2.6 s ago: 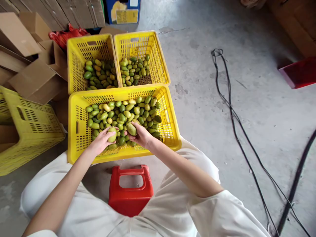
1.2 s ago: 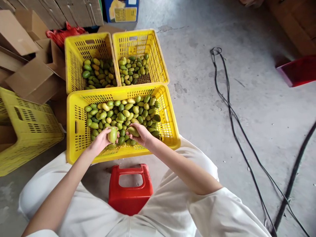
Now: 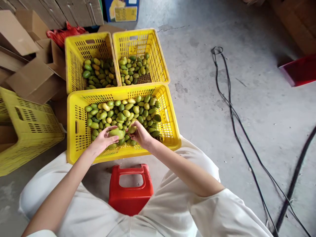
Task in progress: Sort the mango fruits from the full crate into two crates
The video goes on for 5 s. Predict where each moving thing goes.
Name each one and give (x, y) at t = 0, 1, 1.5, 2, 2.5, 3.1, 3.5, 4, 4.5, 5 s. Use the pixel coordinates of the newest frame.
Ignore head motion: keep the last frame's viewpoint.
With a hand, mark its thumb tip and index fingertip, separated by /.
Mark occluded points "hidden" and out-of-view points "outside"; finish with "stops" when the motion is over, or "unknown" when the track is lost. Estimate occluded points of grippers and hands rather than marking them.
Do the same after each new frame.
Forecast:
plump green mango: (117, 134) (115, 132) (115, 132) (107, 130) (107, 130) (105, 127) (105, 127) (108, 129) stops
slender green mango: hidden (132, 128) (131, 129) (130, 126) (136, 126) (132, 126) (129, 127) (129, 126) (128, 122) (133, 124)
left hand: (120, 137)/(116, 129) (117, 128)/(113, 129) (116, 130)/(112, 128) (109, 125)/(110, 122) (106, 121)/(111, 124) (102, 118)/(104, 120) (104, 123)/(105, 123) (105, 121)/(104, 125) (108, 124)/(105, 125) (106, 123)/(109, 122)

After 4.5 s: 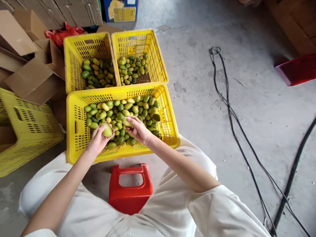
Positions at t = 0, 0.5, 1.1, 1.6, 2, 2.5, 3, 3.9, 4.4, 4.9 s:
slender green mango: (127, 122) (133, 123) (129, 125) (132, 126) (132, 126) (133, 129) (132, 129) (132, 130) (129, 129) (128, 127)
left hand: (108, 123)/(105, 124) (105, 122)/(109, 121) (102, 118)/(103, 125) (104, 123)/(105, 126) (108, 125)/(102, 129) (110, 124)/(109, 129) (113, 129)/(108, 127) (110, 128)/(105, 127) (108, 126)/(107, 122) (110, 128)/(105, 126)
right hand: (124, 116)/(127, 117) (131, 119)/(131, 116) (122, 122)/(128, 118) (127, 117)/(126, 121) (129, 119)/(127, 122) (127, 119)/(128, 122) (124, 120)/(126, 122) (126, 120)/(126, 124) (122, 124)/(124, 122) (120, 119)/(123, 122)

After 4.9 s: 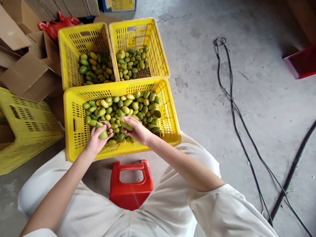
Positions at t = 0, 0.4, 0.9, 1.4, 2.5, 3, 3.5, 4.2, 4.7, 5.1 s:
plump green mango: (102, 132) (106, 127) (104, 130) (107, 129) (106, 125) (104, 131) (110, 124) (105, 130) (109, 126) (108, 128)
left hand: (109, 125)/(103, 124) (103, 122)/(106, 119) (109, 124)/(105, 125) (105, 124)/(109, 121) (104, 123)/(105, 118) (111, 126)/(105, 123) (108, 124)/(109, 119) (108, 123)/(109, 124) (105, 122)/(111, 118) (112, 130)/(109, 122)
right hand: (119, 116)/(122, 120) (126, 114)/(121, 116) (126, 116)/(126, 114) (122, 117)/(125, 120) (127, 118)/(124, 117) (124, 116)/(124, 118) (125, 118)/(122, 122) (122, 117)/(125, 120) (126, 114)/(124, 121) (120, 117)/(122, 118)

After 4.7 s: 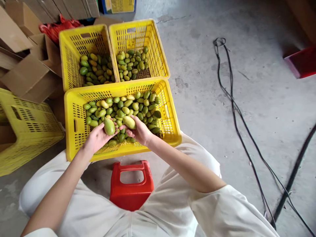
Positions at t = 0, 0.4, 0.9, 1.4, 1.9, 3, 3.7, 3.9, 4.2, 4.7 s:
plump green mango: (109, 126) (108, 128) (110, 129) (112, 129) (110, 131) (110, 130) (105, 136) (111, 131) stops
slender green mango: (129, 122) (125, 123) (127, 129) (127, 123) (127, 120) (125, 119) (126, 122) (130, 120) (130, 119) (127, 120)
left hand: (106, 122)/(111, 119) (112, 131)/(109, 123) (104, 126)/(113, 116) (114, 129)/(113, 121) (107, 128)/(111, 124) (109, 126)/(112, 122) (105, 120)/(110, 132) (107, 125)/(114, 124) (112, 129)/(109, 126) (105, 123)/(113, 125)
right hand: (126, 114)/(124, 121) (120, 118)/(122, 119) (123, 124)/(127, 118) (121, 118)/(127, 116) (126, 117)/(124, 116) (122, 118)/(123, 115) (125, 115)/(123, 116) (125, 111)/(127, 116) (129, 111)/(125, 115) (127, 115)/(122, 116)

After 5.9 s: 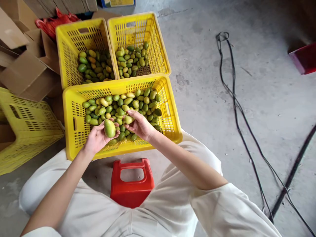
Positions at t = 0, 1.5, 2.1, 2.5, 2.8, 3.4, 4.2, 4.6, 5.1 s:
plump green mango: (110, 128) (107, 126) (105, 126) (104, 126) (102, 126) (104, 126) (104, 125) (111, 132) (102, 128)
slender green mango: (127, 119) (131, 116) (130, 119) (126, 120) (132, 121) (128, 122) (138, 119) (140, 123) (127, 118)
left hand: (106, 126)/(111, 120) (104, 120)/(106, 122) (102, 113)/(107, 121) (102, 116)/(102, 118) (99, 118)/(103, 118) (104, 116)/(104, 121) (103, 121)/(106, 121) (115, 126)/(109, 128) (106, 118)/(104, 126)
right hand: (124, 110)/(129, 112) (126, 107)/(127, 111) (127, 111)/(126, 115) (124, 114)/(127, 112) (126, 114)/(124, 113) (120, 116)/(122, 114) (134, 113)/(137, 113) (135, 117)/(141, 117) (125, 117)/(130, 114)

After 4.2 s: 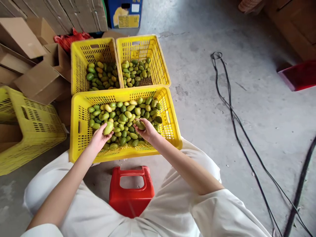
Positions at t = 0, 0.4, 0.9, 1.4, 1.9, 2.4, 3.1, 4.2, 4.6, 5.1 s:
plump green mango: (108, 128) (114, 136) (107, 131) (109, 131) (110, 126) (109, 130) stops
slender green mango: (140, 125) (142, 129) (130, 123) (139, 126) (134, 124) (140, 123) (138, 122) (138, 123) (135, 124) (140, 122)
left hand: (108, 125)/(110, 125) (119, 130)/(113, 131) (112, 121)/(109, 129) (109, 122)/(112, 126) (111, 124)/(109, 122) (110, 123)/(110, 121) (107, 121)/(106, 122) (112, 126)/(111, 124) (110, 123)/(111, 124) (110, 121)/(109, 125)
right hand: (137, 119)/(139, 119) (137, 123)/(143, 123) (129, 122)/(133, 119) (133, 118)/(139, 121) (126, 126)/(133, 122) (134, 116)/(139, 119) (134, 113)/(137, 119) (137, 118)/(135, 116) (132, 124)/(131, 116) (135, 113)/(137, 120)

